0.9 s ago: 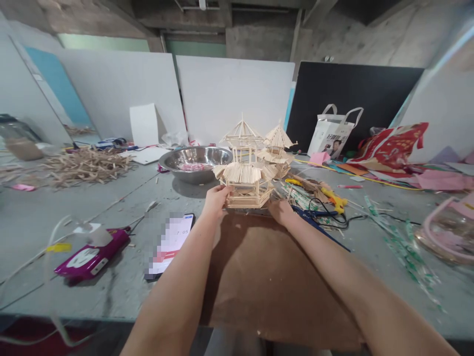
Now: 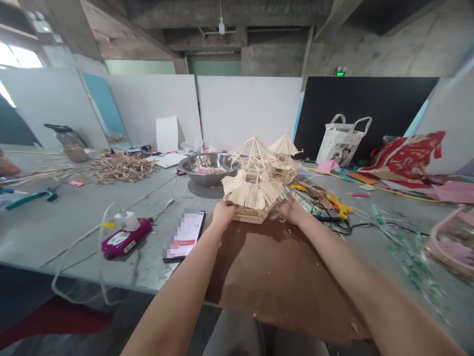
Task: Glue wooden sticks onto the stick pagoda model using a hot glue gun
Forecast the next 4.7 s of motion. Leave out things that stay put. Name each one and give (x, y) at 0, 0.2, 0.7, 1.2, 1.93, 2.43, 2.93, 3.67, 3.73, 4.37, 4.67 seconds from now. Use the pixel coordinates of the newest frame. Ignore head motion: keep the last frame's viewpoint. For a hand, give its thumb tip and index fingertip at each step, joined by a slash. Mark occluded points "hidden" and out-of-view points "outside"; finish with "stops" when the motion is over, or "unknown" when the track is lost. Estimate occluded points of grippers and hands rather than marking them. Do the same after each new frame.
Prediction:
thin wooden stick: hidden hidden (287, 192) (280, 173) (232, 181) (211, 185) hidden hidden hidden (213, 183) (198, 174)
left hand: (238, 207)/(237, 208) (240, 208)/(239, 211) (238, 213)/(237, 211) (219, 186)/(220, 182) (254, 164)/(253, 176) (213, 190)/(217, 193) (228, 193)/(228, 194) (228, 190)/(228, 192) (227, 190)/(227, 192) (213, 189)/(217, 192) (199, 180)/(206, 182)
right hand: (282, 210)/(278, 213) (288, 209)/(285, 211) (286, 193)/(285, 196) (278, 176)/(279, 178) (302, 165)/(285, 173) (266, 190)/(270, 182) (275, 192)/(280, 195) (275, 187)/(278, 189) (274, 188)/(276, 190) stops

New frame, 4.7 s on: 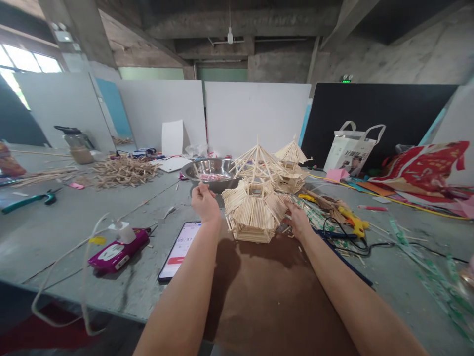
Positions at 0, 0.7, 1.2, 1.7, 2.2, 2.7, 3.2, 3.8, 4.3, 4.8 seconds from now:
thin wooden stick: (201, 182) (254, 171) stops
left hand: (203, 188)/(210, 190) (250, 179)/(252, 186) (255, 175)/(255, 184) (254, 175)/(255, 185) (254, 172)/(257, 184) (254, 172)/(257, 183) (254, 175)/(254, 182) (255, 175)/(255, 183) (254, 175)/(257, 182) (255, 175)/(254, 185)

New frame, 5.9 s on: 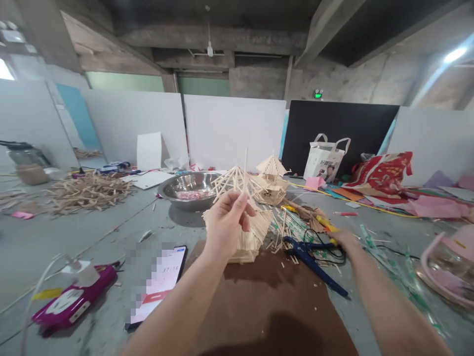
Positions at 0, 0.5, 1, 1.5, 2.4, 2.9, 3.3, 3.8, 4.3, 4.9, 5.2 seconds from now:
yellow hot glue gun: hidden (337, 202) (331, 207) (299, 176) (301, 185) stops
thin wooden stick: (245, 176) (255, 189) (259, 186) (247, 190) (254, 188) (254, 188) (254, 188) (255, 187) (253, 188) (235, 185) (232, 185)
left hand: (246, 195)/(245, 203) (247, 205)/(247, 213) (248, 206)/(249, 211) (242, 206)/(242, 215) (243, 205)/(240, 211) (244, 205)/(242, 211) (244, 205)/(241, 211) (244, 205)/(242, 211) (241, 206)/(241, 213) (238, 203)/(239, 213) (227, 199)/(227, 210)

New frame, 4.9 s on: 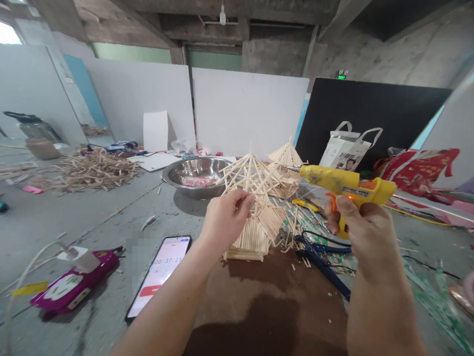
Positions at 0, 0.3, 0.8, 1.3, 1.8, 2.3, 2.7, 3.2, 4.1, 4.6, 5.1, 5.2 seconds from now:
yellow hot glue gun: (346, 187) (346, 187) (344, 188) (314, 196) (287, 204) (285, 202) (286, 200) (285, 196) (280, 194) (291, 186) (302, 188) (302, 183)
thin wooden stick: (248, 176) (244, 175) (245, 176) (238, 182) (238, 191) (238, 188) (239, 187) (241, 183) (241, 183) (243, 180) stops
left hand: (251, 199)/(251, 210) (238, 192)/(236, 205) (241, 196)/(238, 212) (237, 193)/(238, 210) (234, 195)/(234, 212) (235, 194)/(234, 213) (235, 195)/(235, 212) (236, 195)/(236, 212) (235, 195)/(236, 212) (236, 195)/(236, 214) (241, 197)/(242, 211) (240, 196)/(244, 210)

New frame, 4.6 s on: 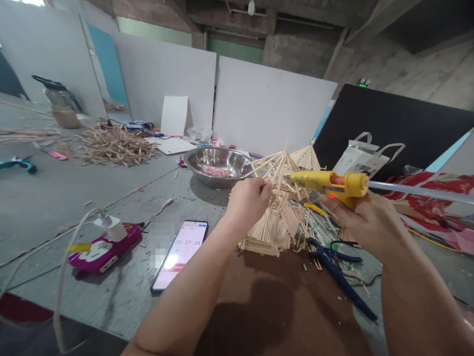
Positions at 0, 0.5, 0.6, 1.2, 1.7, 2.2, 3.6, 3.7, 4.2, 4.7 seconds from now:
yellow hot glue gun: (330, 185) (340, 189) (340, 184) (320, 164) (322, 164) (323, 167) (320, 169) stops
left hand: (269, 187)/(267, 204) (272, 189)/(271, 203) (272, 188)/(272, 202) (274, 187)/(275, 202) (274, 188)/(274, 202) (275, 188)/(273, 203) (275, 194)/(274, 206) (277, 194)/(275, 207) (280, 195)/(276, 209) (284, 196)/(273, 211)
right hand: (323, 198)/(326, 197) (331, 204)/(335, 218) (330, 197)/(335, 212) (313, 174)/(314, 178) (315, 174)/(315, 182) (315, 177)/(314, 184) (314, 180)/(316, 190) stops

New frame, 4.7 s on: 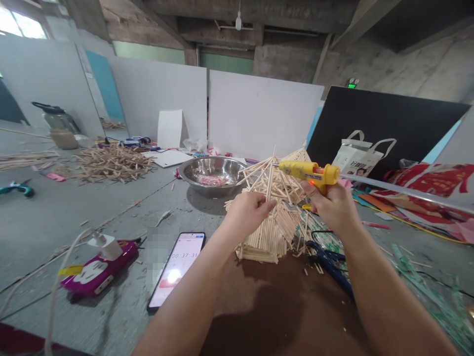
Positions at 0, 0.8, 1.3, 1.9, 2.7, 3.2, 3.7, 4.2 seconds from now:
yellow hot glue gun: (310, 174) (334, 193) (350, 201) (440, 197) outside outside stops
left hand: (275, 202)/(267, 218) (273, 217)/(261, 227) (284, 231)/(266, 242) (328, 303)/(319, 302) (305, 262)/(308, 255) unknown
right hand: (303, 185)/(306, 193) (329, 203)/(321, 210) (350, 211)/(336, 215) (451, 208)/(411, 201) outside/(455, 202) (472, 205)/(449, 200) (471, 206)/(451, 202) (469, 207)/(447, 205)

